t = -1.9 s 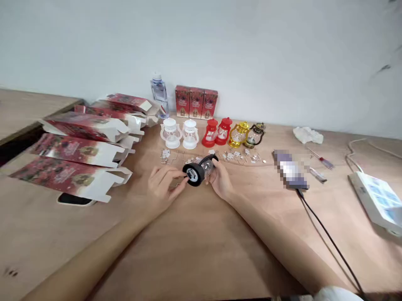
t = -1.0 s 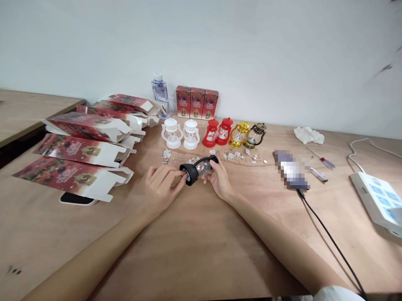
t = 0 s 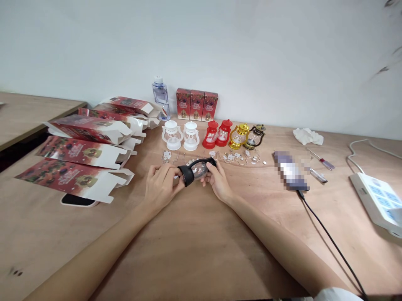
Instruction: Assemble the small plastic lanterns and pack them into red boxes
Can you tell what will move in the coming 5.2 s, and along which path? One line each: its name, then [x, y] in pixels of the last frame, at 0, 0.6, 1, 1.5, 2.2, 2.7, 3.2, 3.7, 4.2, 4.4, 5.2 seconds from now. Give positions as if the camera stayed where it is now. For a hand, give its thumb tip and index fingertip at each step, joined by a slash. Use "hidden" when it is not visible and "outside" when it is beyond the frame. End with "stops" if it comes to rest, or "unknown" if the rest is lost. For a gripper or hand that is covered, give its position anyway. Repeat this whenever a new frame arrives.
black plastic lantern: [197, 171] [197, 170] [197, 168] [196, 167] [197, 170] [204, 165] [212, 161] [209, 163] [152, 165] [150, 171] [148, 172]
left hand: [180, 173]/[180, 178] [182, 172]/[180, 175] [179, 172]/[180, 176] [175, 169]/[177, 171] [176, 179]/[174, 177] [179, 174]/[180, 175] [171, 170]/[174, 167] [171, 180]/[163, 167] [167, 202]/[164, 190] [179, 220]/[184, 217] [189, 186]/[193, 186]
right hand: [206, 163]/[208, 164] [208, 162]/[209, 164] [207, 162]/[209, 164] [204, 163]/[208, 164] [204, 165]/[210, 163] [215, 158]/[210, 165] [224, 158]/[222, 163] [220, 160]/[221, 162] [147, 160]/[156, 148] [136, 173]/[148, 155] [205, 108]/[209, 96]

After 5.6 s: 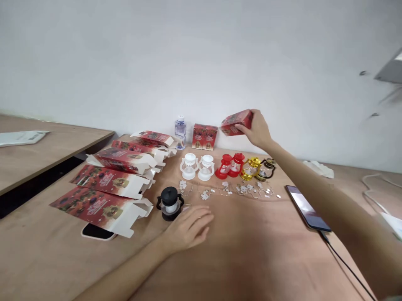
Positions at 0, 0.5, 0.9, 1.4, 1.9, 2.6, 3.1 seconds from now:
red printed lantern box: [237, 123] [231, 231] [220, 223] [225, 230] [225, 224] [232, 236] [244, 235]
left hand: [205, 227]/[215, 218] [227, 233]/[218, 210] [216, 213]/[203, 200] [223, 245]/[212, 217] [217, 236]/[212, 216] [221, 249]/[226, 224] [217, 260]/[246, 256]
right hand: [235, 127]/[246, 114] [264, 221]/[245, 209] [260, 223]/[248, 220] [247, 228]/[242, 227] unknown

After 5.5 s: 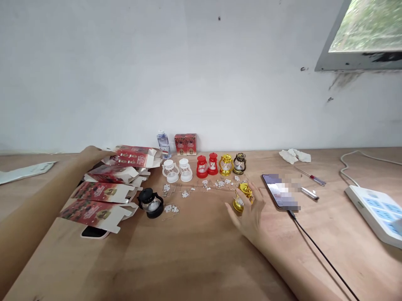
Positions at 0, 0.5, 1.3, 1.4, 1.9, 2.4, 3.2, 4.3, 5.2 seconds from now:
gold plastic lantern: [243, 198] [229, 203] [208, 219] [212, 224] [216, 229] [216, 230] [191, 208] [203, 226] [203, 222]
bent wire lantern handle: hidden hidden hidden [223, 206] [223, 212] [220, 214] hidden [187, 210] [187, 210]
left hand: [124, 147]/[104, 148] [197, 230]/[200, 206] [202, 229]/[208, 215] [202, 235]/[212, 220] [206, 244]/[215, 228] [203, 242]/[214, 229] [200, 219]/[195, 211] [210, 238]/[206, 223] [210, 233]/[206, 222]

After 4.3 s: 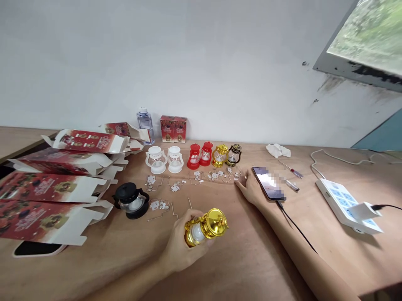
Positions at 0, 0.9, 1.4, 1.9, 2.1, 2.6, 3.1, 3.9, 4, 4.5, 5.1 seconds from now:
right hand: [237, 181]/[247, 171] [228, 166]/[236, 163] [230, 163]/[239, 156] [206, 182]/[211, 172] [204, 175]/[209, 168] [202, 169]/[208, 165] [193, 180]/[200, 174] [168, 185]/[166, 166] [167, 182]/[166, 164] [156, 190]/[157, 189] [144, 224]/[131, 186]

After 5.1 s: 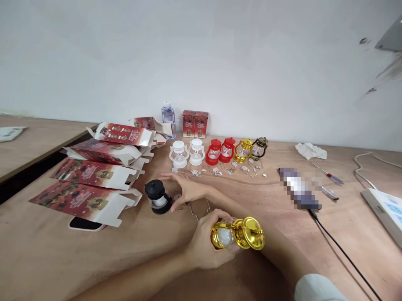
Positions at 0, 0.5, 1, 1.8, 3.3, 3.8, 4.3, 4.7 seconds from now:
black plastic lantern: [158, 196] [157, 189] [166, 178] stops
gold plastic lantern: [236, 234] [236, 233] [236, 229] [226, 216] [229, 179] [227, 180] [226, 181] [224, 183]
left hand: [240, 248]/[231, 227] [240, 247]/[232, 228] [239, 246]/[229, 226] [228, 224]/[217, 205] [208, 185]/[208, 188] [215, 189]/[213, 190] [214, 190]/[213, 188] [211, 194]/[212, 195]
right hand: [169, 214]/[157, 177] [169, 190]/[170, 186] [179, 205]/[179, 182] [244, 198]/[230, 188] [239, 172]/[240, 167] [236, 173]/[237, 167] [233, 174]/[235, 166] [231, 176]/[233, 167]

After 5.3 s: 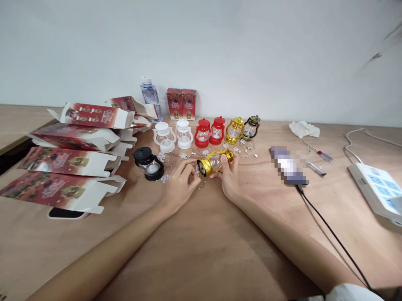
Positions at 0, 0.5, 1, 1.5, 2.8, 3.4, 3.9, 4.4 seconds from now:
left hand: [194, 174]/[195, 178] [199, 171]/[198, 172] [200, 172]/[197, 174] [198, 171]/[196, 174] [199, 172]/[197, 175] [197, 170]/[197, 172] [195, 170]/[197, 171] [199, 183]/[199, 171]
right hand: [223, 155]/[227, 148] [222, 155]/[225, 148] [218, 158]/[222, 148] [218, 158]/[222, 148] [221, 156]/[223, 148] [223, 155]/[224, 149] [226, 155]/[228, 149] [232, 154]/[232, 150]

